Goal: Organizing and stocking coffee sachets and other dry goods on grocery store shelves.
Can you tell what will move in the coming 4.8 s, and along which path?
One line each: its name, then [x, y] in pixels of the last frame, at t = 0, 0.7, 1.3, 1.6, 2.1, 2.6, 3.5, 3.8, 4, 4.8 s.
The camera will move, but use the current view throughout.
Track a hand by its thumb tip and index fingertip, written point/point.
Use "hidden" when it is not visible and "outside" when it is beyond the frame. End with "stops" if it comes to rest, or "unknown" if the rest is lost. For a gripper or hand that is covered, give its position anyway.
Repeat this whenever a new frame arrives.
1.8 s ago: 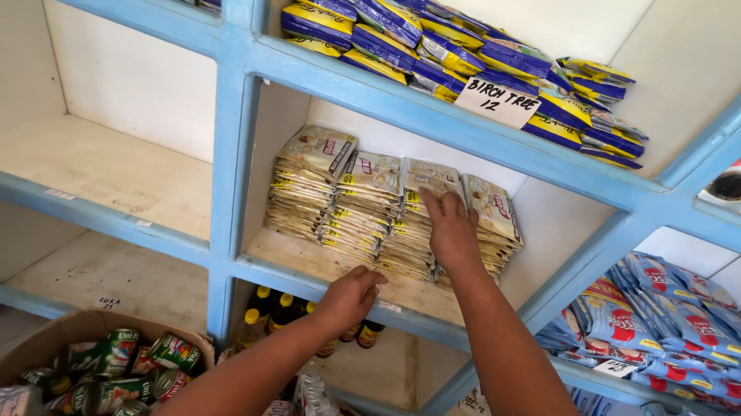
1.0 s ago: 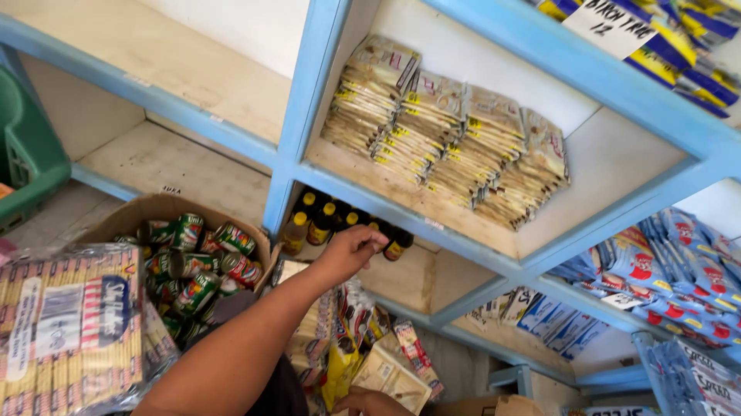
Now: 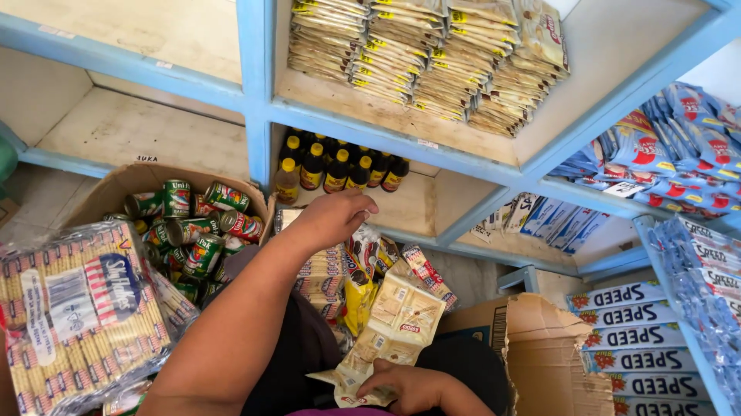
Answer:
cream Kopiko coffee sachet strip: [386, 339] [473, 238] [467, 178] [392, 161] [315, 188] [296, 205] [318, 187] [327, 182] [329, 182] [317, 234]
left hand: [363, 218]/[372, 211] [368, 217]/[377, 210] [398, 237]/[405, 174] [386, 231]/[376, 153] [270, 151]/[261, 121] [249, 156]/[243, 133] [223, 154]/[215, 132] [233, 154]/[220, 123] [240, 156]/[223, 118] [232, 154]/[216, 124]
right hand: [393, 414]/[360, 397] [508, 251]/[501, 239] [481, 193]/[480, 171] [393, 190]/[394, 164] [413, 198]/[411, 197] [409, 273]/[411, 274] [442, 244]/[444, 237] [448, 245]/[451, 236] [449, 245]/[451, 236] [440, 254]/[433, 236]

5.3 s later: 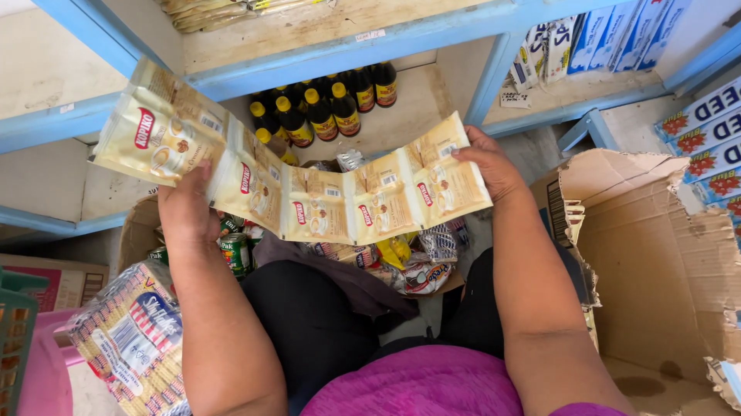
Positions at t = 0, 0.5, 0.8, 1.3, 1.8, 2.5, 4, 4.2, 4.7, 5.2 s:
cream Kopiko coffee sachet strip: [307, 202] [284, 195] [288, 189] [289, 195] [320, 146] [342, 140] [367, 185] [358, 187] [319, 175] [327, 179]
left hand: [203, 166]/[185, 140] [216, 164]/[196, 139] [217, 160]/[195, 136] [225, 164]/[208, 138] [313, 172]/[300, 139] [326, 175]/[316, 141] [341, 192]/[317, 141] [330, 181]/[306, 140] [284, 174]/[279, 145] [291, 179]/[282, 141]
right hand: [455, 154]/[446, 130] [391, 199]/[401, 171] [389, 201]/[411, 179] [399, 176]/[382, 185] [405, 174]/[388, 174] [421, 153]/[405, 134] [388, 129]/[353, 132] [390, 133]/[350, 139] [318, 127]/[322, 95] [330, 95]/[326, 90]

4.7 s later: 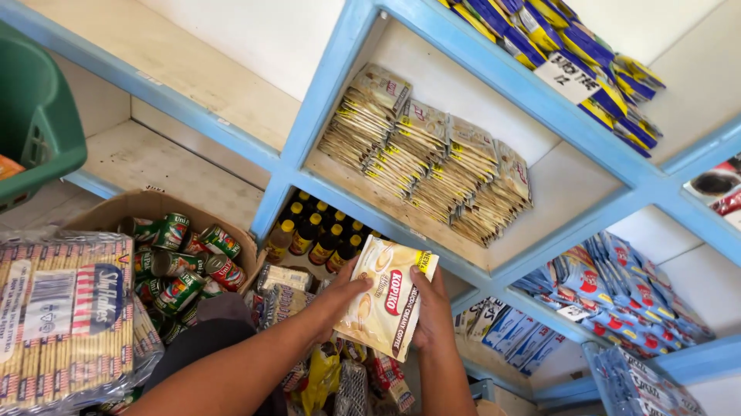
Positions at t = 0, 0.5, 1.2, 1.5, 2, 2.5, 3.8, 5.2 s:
cream Kopiko coffee sachet strip: [387, 297] [390, 304] [390, 281] [366, 242] [376, 240] [381, 251] [401, 232] [452, 165]
left hand: [370, 282]/[364, 257] [381, 290]/[376, 258] [375, 271]/[377, 257] [351, 240]/[352, 230] [358, 237]/[358, 225] [364, 245]/[367, 236] [377, 221]/[378, 214] [399, 199]/[411, 160]
right hand: [416, 271]/[420, 251] [430, 257]/[425, 251] [423, 232]/[420, 230] [397, 284]/[428, 243] [391, 278]/[414, 248] [383, 316]/[386, 280] [386, 273]/[410, 245] [443, 217]/[453, 187]

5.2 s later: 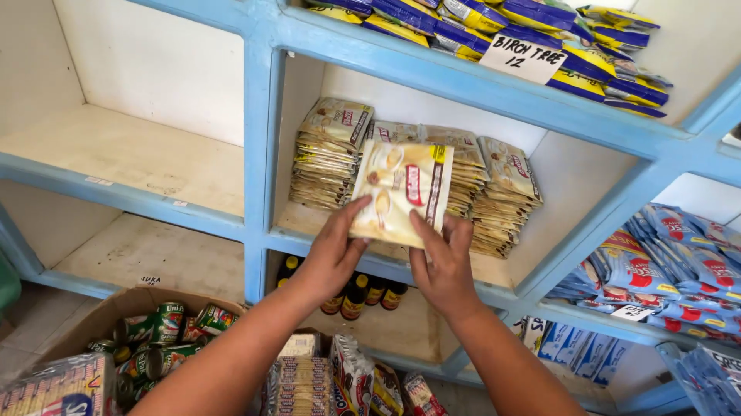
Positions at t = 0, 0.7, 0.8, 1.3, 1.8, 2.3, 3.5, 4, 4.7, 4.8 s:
cream Kopiko coffee sachet strip: [402, 192] [394, 125] [397, 123] [393, 111] [402, 118] [402, 118] hidden hidden hidden hidden
left hand: [365, 238]/[366, 196] [372, 155]/[373, 127] [374, 153]/[373, 123] [356, 221]/[362, 189] [360, 231]/[370, 218] [357, 262]/[369, 248] [291, 352]/[297, 344] [286, 356]/[293, 349] [295, 369]/[303, 359] [299, 371]/[306, 362]
right hand: [418, 247]/[413, 214] [413, 170]/[389, 143] [403, 166]/[382, 138] [388, 150]/[390, 114] [380, 168]/[385, 128] outside/[419, 379] outside outside outside outside

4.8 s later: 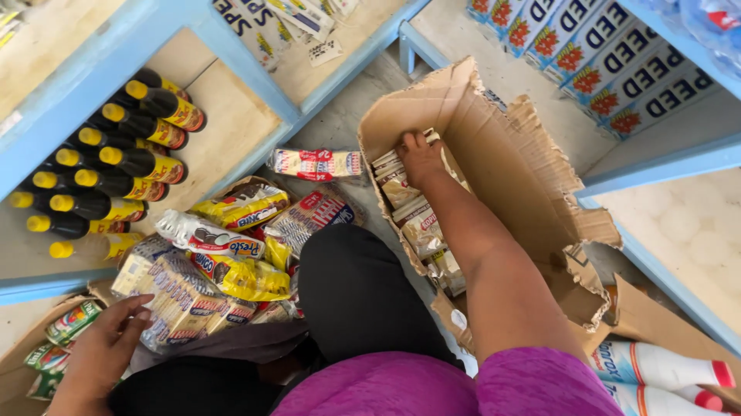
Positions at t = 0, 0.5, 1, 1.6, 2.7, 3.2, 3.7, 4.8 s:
long cream Kopiko coffee sachet strip: [399, 169] [409, 179] [409, 172] [402, 99] [124, 261] [106, 274] [108, 293] [130, 304]
left hand: [146, 317]/[149, 299] [149, 312]/[150, 295] [137, 314]/[139, 294] [122, 304]/[128, 282] [74, 319]/[65, 285] outside outside outside
right hand: [411, 176]/[397, 149] [412, 191]/[399, 156] [423, 189]/[411, 177] [431, 135]/[429, 92] [110, 228]/[103, 233] [173, 186]/[172, 200] [216, 184]/[221, 196] [226, 167]/[234, 167]

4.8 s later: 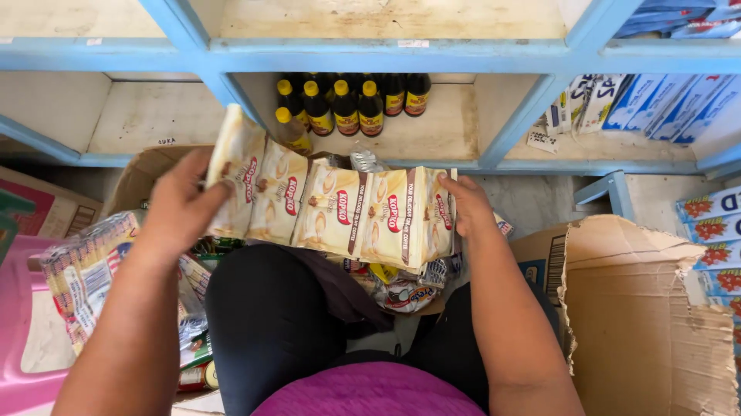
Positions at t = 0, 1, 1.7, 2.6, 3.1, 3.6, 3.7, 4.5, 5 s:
long cream Kopiko coffee sachet strip: [333, 206] [312, 196] [217, 139] [201, 183] [212, 192] [363, 284] [384, 282] stops
left hand: [229, 185]/[230, 165] [296, 185]/[289, 141] outside outside [66, 167]/[44, 109] [460, 332]/[493, 317] [487, 355]/[518, 346] [448, 254]/[461, 243] [451, 247]/[467, 240]
right hand: [444, 174]/[442, 178] [408, 143]/[408, 136] [342, 230]/[343, 208] [467, 244]/[451, 226] [518, 263]/[487, 221] [524, 202]/[475, 208] [510, 224]/[484, 220] [639, 348]/[618, 295] [492, 251]/[484, 226]

